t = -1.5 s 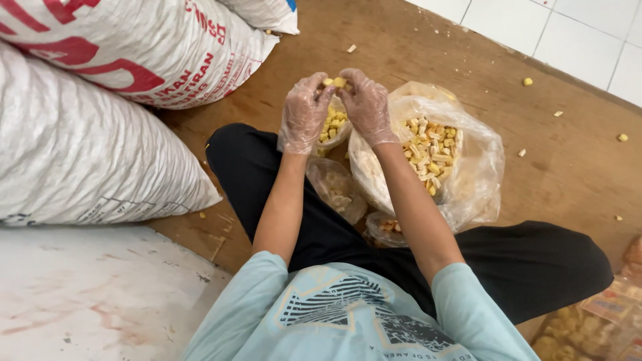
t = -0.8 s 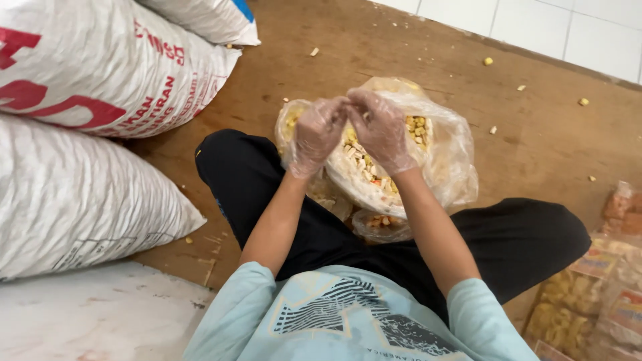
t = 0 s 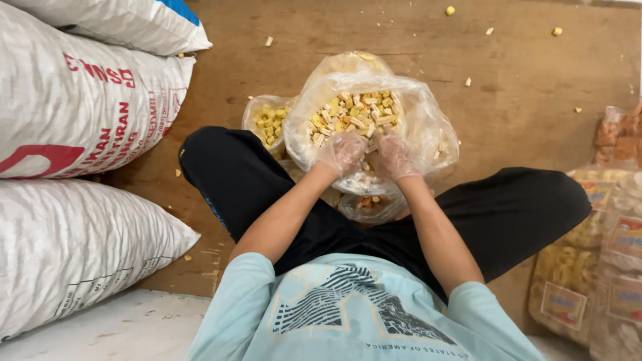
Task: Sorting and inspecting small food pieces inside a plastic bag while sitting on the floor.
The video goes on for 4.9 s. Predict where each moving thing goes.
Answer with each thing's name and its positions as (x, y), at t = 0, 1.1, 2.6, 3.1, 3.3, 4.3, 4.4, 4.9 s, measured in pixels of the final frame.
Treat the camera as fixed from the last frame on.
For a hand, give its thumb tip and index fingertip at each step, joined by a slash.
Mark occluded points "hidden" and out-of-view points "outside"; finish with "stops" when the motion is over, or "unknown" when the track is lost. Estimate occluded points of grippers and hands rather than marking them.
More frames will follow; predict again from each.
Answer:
left hand: (359, 154)/(355, 154) (352, 150)/(351, 153) (345, 120)/(339, 116) (349, 123)/(340, 118) (349, 118)/(348, 118) (306, 192)/(311, 184) (303, 193)/(307, 184) (320, 154)/(318, 144)
right hand: (368, 157)/(371, 138) (365, 157)/(367, 137) (360, 119)/(363, 114) (366, 120)/(369, 117) (367, 120)/(365, 118) (320, 196)/(316, 187) (315, 199)/(310, 190) (341, 155)/(342, 148)

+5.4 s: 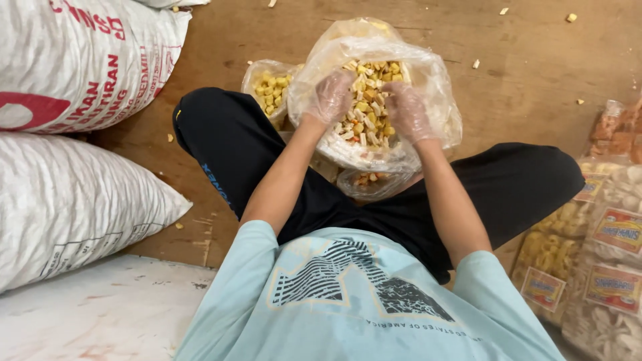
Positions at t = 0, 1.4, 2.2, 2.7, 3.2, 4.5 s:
left hand: (350, 93)/(354, 89) (342, 100)/(349, 98) (303, 159)/(304, 156) (304, 165)/(306, 156) (352, 102)/(355, 96) (354, 94)/(358, 94)
right hand: (387, 101)/(381, 91) (362, 101)/(362, 98) (321, 165)/(319, 160) (319, 161)/(319, 156) (369, 100)/(366, 94) (374, 96)/(370, 88)

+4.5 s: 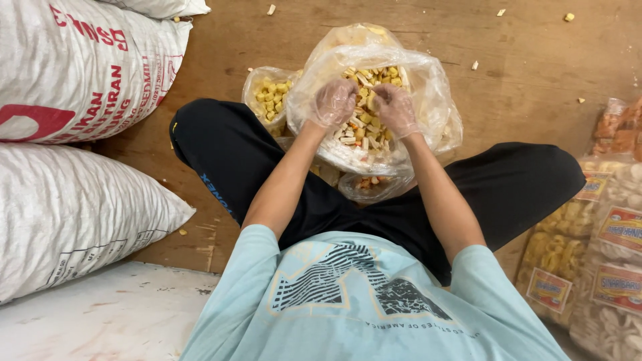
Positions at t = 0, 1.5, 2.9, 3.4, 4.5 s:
left hand: (353, 98)/(357, 99) (307, 166)/(303, 163) (348, 107)/(351, 110) (350, 106)/(350, 109) (381, 181)/(378, 172)
right hand: (372, 101)/(368, 93) (311, 167)/(305, 156) (358, 128)/(358, 128) (355, 126)/(356, 122) (383, 182)/(385, 170)

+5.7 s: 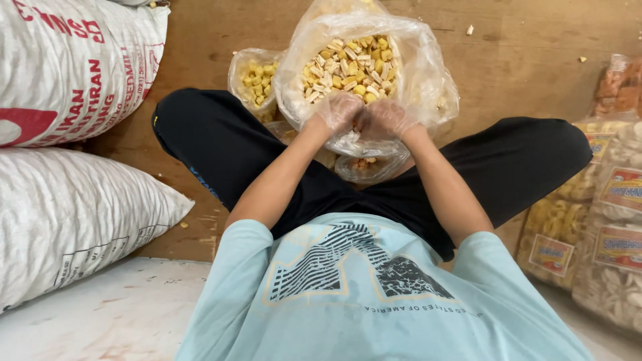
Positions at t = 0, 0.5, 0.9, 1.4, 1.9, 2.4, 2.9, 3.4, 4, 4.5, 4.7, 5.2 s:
left hand: (352, 121)/(351, 121) (357, 114)/(354, 117) (353, 118)/(351, 116) (354, 114)/(353, 109) (356, 113)/(355, 108) (356, 112)/(355, 110) (355, 114)/(355, 112) (355, 116)/(356, 112) (356, 116)/(356, 113) (354, 116)/(355, 113) (353, 112)/(354, 111) (351, 105)/(348, 106)
right hand: (361, 138)/(365, 131) (360, 142)/(364, 138) (359, 142)/(364, 140) (375, 122)/(373, 113) (374, 123)/(375, 119) (380, 116)/(383, 118) (374, 124)/(381, 118) (367, 141)/(374, 135) (366, 145)/(372, 138) (364, 145)/(373, 139) (368, 135)/(374, 131) (373, 99)/(373, 92)

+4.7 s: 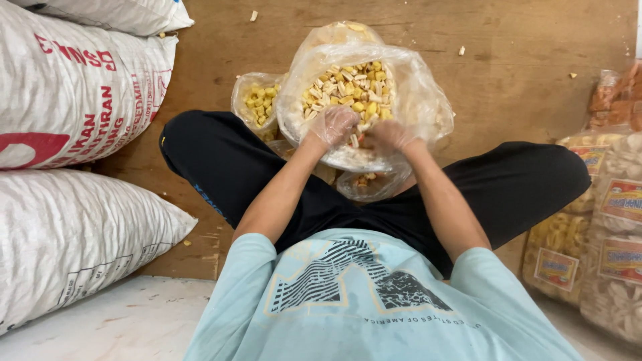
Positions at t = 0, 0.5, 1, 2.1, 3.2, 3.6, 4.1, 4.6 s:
left hand: (349, 129)/(350, 128) (347, 122)/(344, 123) (345, 125)/(343, 124) (372, 179)/(367, 173) (370, 117)/(374, 113) (369, 119)/(380, 108) (374, 124)/(375, 115) (346, 103)/(355, 90)
right hand: (364, 151)/(370, 147) (368, 116)/(367, 110) (361, 144)/(362, 138) (382, 180)/(383, 168) (369, 128)/(375, 119) (365, 121)/(370, 115) (365, 119)/(368, 113) (345, 107)/(351, 90)

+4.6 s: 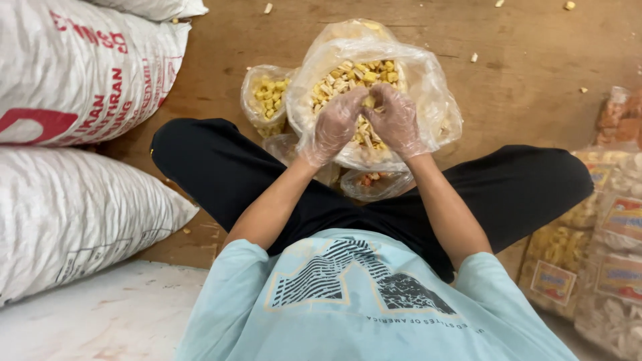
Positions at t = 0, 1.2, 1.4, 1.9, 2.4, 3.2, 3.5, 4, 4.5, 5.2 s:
yellow snack cube: hidden hidden hidden hidden hidden hidden (367, 91) (365, 88) (358, 82) (254, 64)
yellow snack cube: hidden hidden hidden hidden hidden hidden (375, 92) (371, 88) (365, 85) (266, 61)
left hand: (362, 104)/(371, 91) (235, 75)/(224, 59) (259, 71)/(251, 57) (353, 101)/(356, 89) (350, 104)/(350, 108) (363, 105)/(365, 104) (368, 97)/(371, 89) (368, 94)/(368, 83) (365, 90)/(357, 76) (259, 72)/(248, 56)
right hand: (359, 108)/(367, 92) (268, 57)/(263, 45) (300, 52)/(299, 44) (367, 106)/(368, 98) (365, 114)/(364, 110) (370, 106)/(369, 104) (373, 96)/(370, 88) (372, 89)/(370, 79) (368, 86)/(370, 77) (264, 68)/(267, 59)

